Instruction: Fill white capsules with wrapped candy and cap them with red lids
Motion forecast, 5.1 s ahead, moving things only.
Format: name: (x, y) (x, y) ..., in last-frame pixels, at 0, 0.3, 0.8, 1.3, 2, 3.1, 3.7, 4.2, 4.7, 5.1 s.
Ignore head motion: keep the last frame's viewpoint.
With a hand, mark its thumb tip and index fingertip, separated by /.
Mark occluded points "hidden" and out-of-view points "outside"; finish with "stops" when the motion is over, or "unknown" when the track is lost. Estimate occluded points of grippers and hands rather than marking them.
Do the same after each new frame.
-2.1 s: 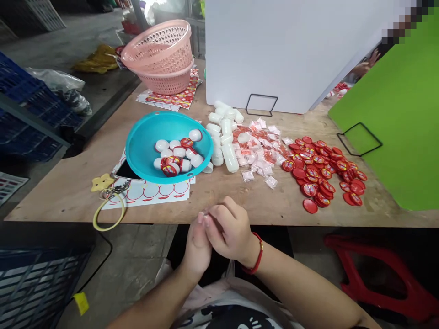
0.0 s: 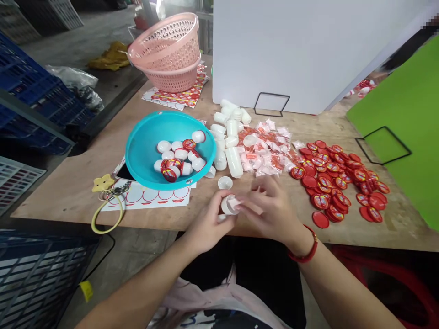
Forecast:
white capsule cup: (228, 206) (232, 209) (231, 205) (227, 202) (228, 209) (233, 220) (235, 225) (241, 225) (243, 229) (236, 227)
white capsule cup: hidden hidden hidden hidden hidden hidden hidden (217, 235) (223, 244) (215, 243)
red printed lid: hidden hidden hidden hidden (232, 205) (239, 212) (240, 219) (243, 214) (245, 215) (239, 214)
orange candy in clear wrapper: hidden hidden (257, 156) (231, 202) hidden hidden hidden hidden hidden hidden
left hand: (236, 214)/(234, 196) (239, 218)/(240, 198) (239, 213)/(234, 196) (239, 210)/(233, 193) (241, 217)/(233, 206) (244, 232)/(235, 221) (248, 248)/(232, 217) (239, 218)/(234, 216) (238, 218)/(235, 225) (229, 219)/(226, 227)
right hand: (243, 200)/(242, 196) (237, 208)/(239, 210) (257, 156)/(256, 157) (238, 202)/(232, 203) (241, 220)/(231, 205) (240, 210)/(232, 202) (239, 257)/(237, 226) (233, 237)/(240, 231) (236, 235)/(241, 235) (230, 237)/(234, 237)

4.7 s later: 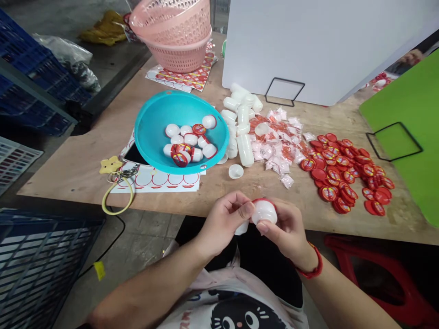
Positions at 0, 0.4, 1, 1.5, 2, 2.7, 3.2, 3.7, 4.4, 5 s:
white capsule cup: (264, 214) (258, 212) (246, 227) (244, 197) (198, 125) (198, 125) (198, 125) (198, 125) hidden hidden
white capsule cup: (241, 228) (233, 227) (220, 225) (219, 212) (219, 204) (251, 202) (257, 194) stops
red printed lid: (264, 201) (258, 199) (255, 216) (244, 188) (197, 122) stops
pale pink wrapped candy: (287, 181) (287, 181) (287, 181) (287, 181) (287, 181) (288, 179) (283, 185) (255, 193) (257, 195) hidden
orange candy in clear wrapper: hidden hidden hidden hidden hidden hidden hidden hidden (291, 157) (256, 193)
left hand: (258, 204)/(251, 211) (249, 205)/(243, 212) (249, 211)/(229, 219) (230, 194)/(229, 194) (232, 211)/(230, 198) (254, 212)/(261, 194) (260, 204)/(262, 176) (254, 202)/(260, 176) (260, 205)/(260, 177) (259, 202)/(260, 177)
right hand: (257, 220)/(258, 221) (251, 222)/(250, 222) (239, 243)/(250, 240) (232, 209)/(243, 207) (220, 149)/(235, 112) (289, 179)/(284, 171) (283, 190)/(279, 182) (257, 195)/(256, 200) (287, 156)/(282, 153) (261, 196)/(255, 198)

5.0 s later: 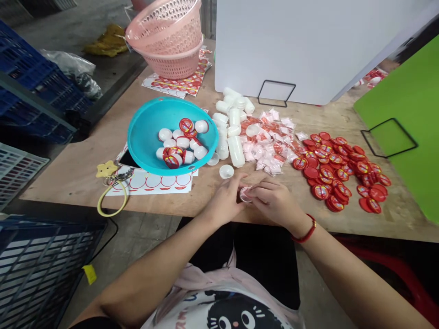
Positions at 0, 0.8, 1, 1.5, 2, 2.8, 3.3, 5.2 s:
white capsule cup: (246, 195) (253, 200) (258, 206) (260, 211) (257, 216) (248, 219) (247, 212) (200, 139)
red printed lid: hidden hidden hidden hidden (323, 174) (254, 207) (248, 202) (200, 132)
left hand: (249, 202)/(250, 177) (260, 211)/(255, 195) (266, 220)/(259, 203) (271, 222)/(257, 217) (266, 231)/(250, 205) (258, 237)/(232, 198) (258, 226)/(230, 205) unknown
right hand: (249, 196)/(245, 198) (253, 206)/(252, 200) (253, 213)/(258, 205) (299, 180)/(306, 172) (313, 172)/(312, 171) (260, 202)/(246, 199) (238, 226)/(242, 197) (196, 146)/(198, 129)

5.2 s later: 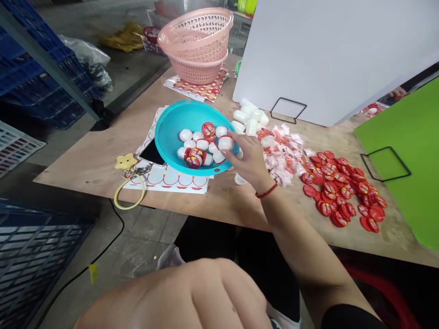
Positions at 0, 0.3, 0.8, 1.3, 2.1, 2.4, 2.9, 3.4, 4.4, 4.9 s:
white capsule cup: (239, 179) (239, 179) (251, 184) (259, 190) (260, 191) (261, 191) (259, 189) (261, 190) stops
pale pink wrapped candy: hidden hidden (280, 174) (273, 180) (260, 191) (261, 192) hidden hidden hidden hidden
orange candy in clear wrapper: hidden hidden hidden hidden hidden (301, 175) (261, 189) (263, 192) hidden hidden
right hand: (222, 150)/(226, 134) (262, 151)/(263, 139) (278, 174)/(277, 168) (277, 169)/(273, 169) (289, 180)/(283, 175) (298, 174)/(294, 172) (270, 194)/(264, 193) (296, 186)/(293, 177) (270, 200)/(266, 190) (263, 194)/(257, 187)

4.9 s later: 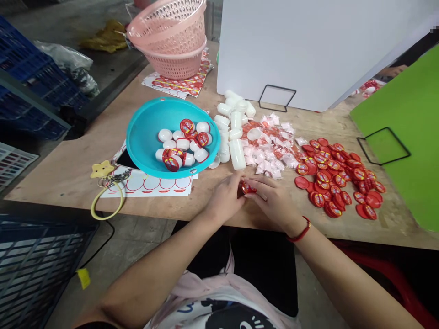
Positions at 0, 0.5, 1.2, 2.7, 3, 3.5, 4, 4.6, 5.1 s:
white capsule cup: (249, 188) (250, 188) (250, 185) (244, 194) (246, 190) (242, 192) (204, 164) (191, 161) (191, 161)
white capsule cup: (254, 133) (254, 133) (254, 133) (254, 133) (254, 133) (254, 133) (254, 133) (255, 134) (242, 187)
red printed lid: (247, 188) (251, 184) (255, 175) (233, 184) (234, 179) (234, 179) (196, 156) (193, 161) (193, 161)
left hand: (246, 195)/(247, 176) (249, 192)/(254, 180) (247, 184)/(246, 174) (231, 213)/(227, 193) (221, 194)/(225, 187) (211, 194)/(216, 195) (199, 171)/(193, 157) (241, 205)/(248, 195) (246, 192)/(241, 176)
right hand: (248, 191)/(242, 184) (251, 195)/(248, 183) (250, 196)/(250, 174) (238, 213)/(235, 186) (245, 204)/(239, 179) (235, 212)/(232, 183) (212, 188)/(221, 160) (253, 135)/(263, 122) (245, 198)/(257, 172)

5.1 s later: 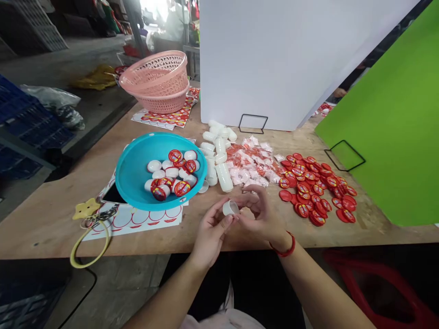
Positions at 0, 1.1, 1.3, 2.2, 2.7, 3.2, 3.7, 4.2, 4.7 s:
white capsule cup: (230, 209) (226, 209) (224, 209) (223, 215) (230, 213) (233, 214) (233, 210) (229, 219) (232, 215)
red printed lid: (285, 196) (285, 196) (285, 196) (285, 196) (285, 196) (286, 195) (247, 222) (237, 212) (238, 203)
orange candy in clear wrapper: hidden (258, 175) (229, 203) (226, 214) (231, 214) (235, 214) (238, 211) hidden hidden
left hand: (233, 214)/(228, 198) (225, 212)/(225, 203) (223, 211)/(225, 202) (221, 218)/(219, 205) (225, 214)/(230, 203) (224, 215)/(231, 204) (230, 211)/(233, 201) (230, 214)/(233, 206) (238, 209)/(230, 209)
right hand: (234, 220)/(241, 194) (250, 182)/(257, 180) (231, 208)/(234, 203) (233, 236)/(219, 225) (250, 236)/(236, 221) (282, 197)/(288, 190) (248, 233)/(254, 217) (238, 228)/(228, 208) (236, 220)/(234, 204)

